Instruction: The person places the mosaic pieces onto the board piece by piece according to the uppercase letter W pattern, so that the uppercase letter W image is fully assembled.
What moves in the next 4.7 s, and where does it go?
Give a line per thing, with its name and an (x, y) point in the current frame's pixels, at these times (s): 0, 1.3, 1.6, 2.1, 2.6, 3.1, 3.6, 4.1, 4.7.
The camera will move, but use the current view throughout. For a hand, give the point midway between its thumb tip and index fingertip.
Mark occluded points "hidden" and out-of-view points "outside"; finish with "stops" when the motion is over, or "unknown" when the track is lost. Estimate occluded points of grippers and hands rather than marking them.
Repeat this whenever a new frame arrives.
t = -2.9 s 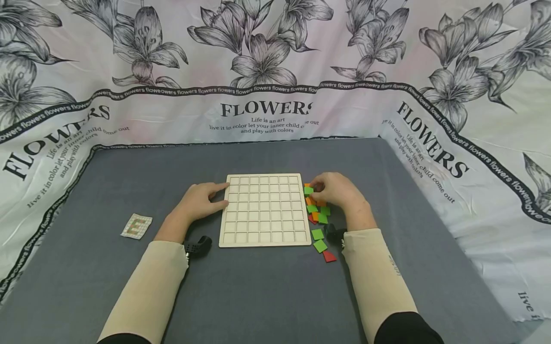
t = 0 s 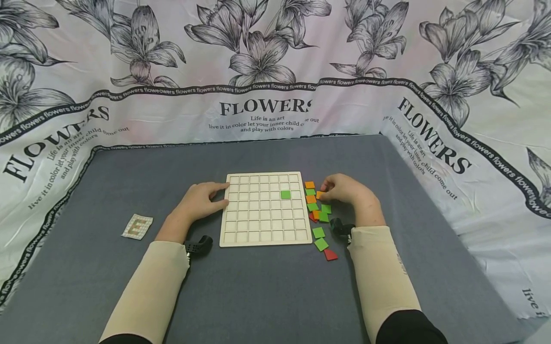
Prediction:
orange square tile: (319, 195) (285, 204) stops
green square tile: (311, 192) (311, 192) (311, 192) (311, 192) (311, 192) (310, 191) (312, 185) (295, 193) (286, 215)
right hand: (325, 196) (291, 206) (291, 205) (295, 196) (315, 189) (317, 191) (320, 187) (306, 194) (295, 215)

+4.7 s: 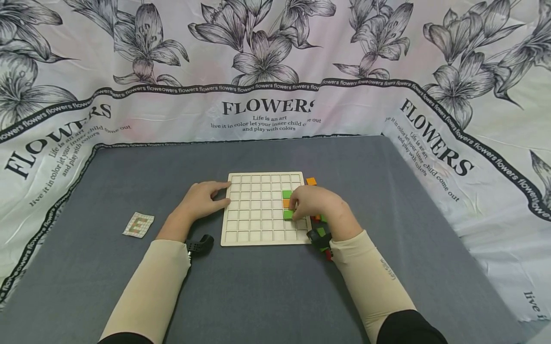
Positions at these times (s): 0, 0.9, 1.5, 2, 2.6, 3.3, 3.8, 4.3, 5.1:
red quarter-circle tile: (330, 255) (330, 255) (330, 255) (329, 253) (330, 241) (332, 244) (331, 238) (288, 207) (287, 223)
right hand: (297, 215) (295, 215) (313, 211) (340, 254) (344, 242) (342, 242) (337, 242) (298, 214) (292, 224)

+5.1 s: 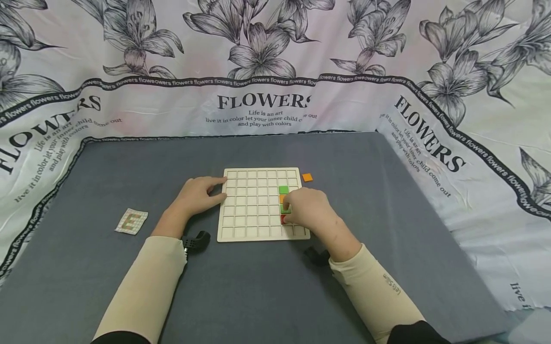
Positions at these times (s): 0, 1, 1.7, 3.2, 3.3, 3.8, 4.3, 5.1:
green square tile: hidden hidden (323, 204) (276, 219) stops
orange square tile: (310, 195) (310, 195) (310, 195) (310, 195) (310, 195) (310, 195) (310, 195) (313, 184)
right hand: (290, 220) (312, 201) (331, 205) (287, 221) (285, 221) (294, 195) (315, 187) (320, 185)

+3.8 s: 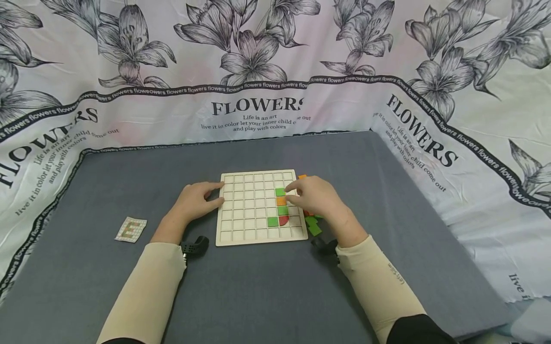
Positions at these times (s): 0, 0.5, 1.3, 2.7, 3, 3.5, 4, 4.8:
orange square tile: (305, 195) (305, 195) (308, 185) (260, 223) stops
green square tile: (307, 203) (307, 203) (307, 203) (307, 203) (307, 203) (307, 203) (307, 201) (293, 185)
right hand: (289, 196) (311, 188) (315, 186) (266, 224) (271, 216) (310, 202) (314, 200) (301, 187)

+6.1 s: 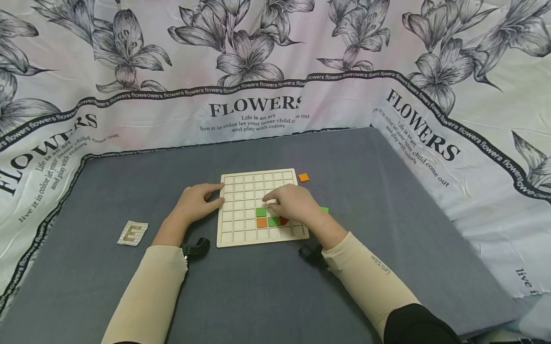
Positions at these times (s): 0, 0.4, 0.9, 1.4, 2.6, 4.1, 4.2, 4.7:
orange square tile: (304, 177) (304, 177) (305, 181) (308, 184) (260, 204) stops
green square tile: (325, 210) (325, 210) (325, 210) (325, 210) (325, 210) (322, 205) (322, 199) (306, 182)
right hand: (272, 203) (312, 173) (312, 181) (317, 185) (266, 204) (330, 206) (331, 201) (315, 184)

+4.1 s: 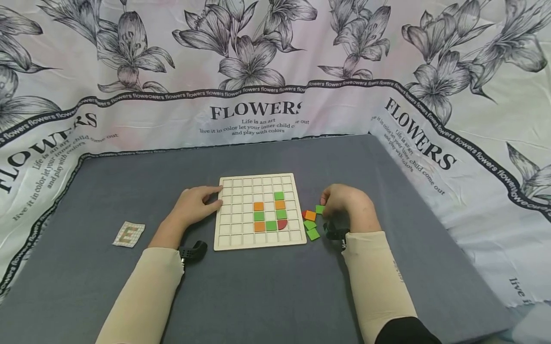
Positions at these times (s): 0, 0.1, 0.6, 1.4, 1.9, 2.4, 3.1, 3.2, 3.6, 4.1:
green square tile: (320, 209) (320, 204) (306, 186) (246, 227) stops
orange square tile: (310, 216) (310, 216) (310, 216) (310, 216) (310, 216) (312, 212) (315, 207) (315, 206) hidden hidden
right hand: (329, 211) (329, 206) (314, 189) (259, 229) (256, 221) (306, 213) (318, 207) (313, 209) stops

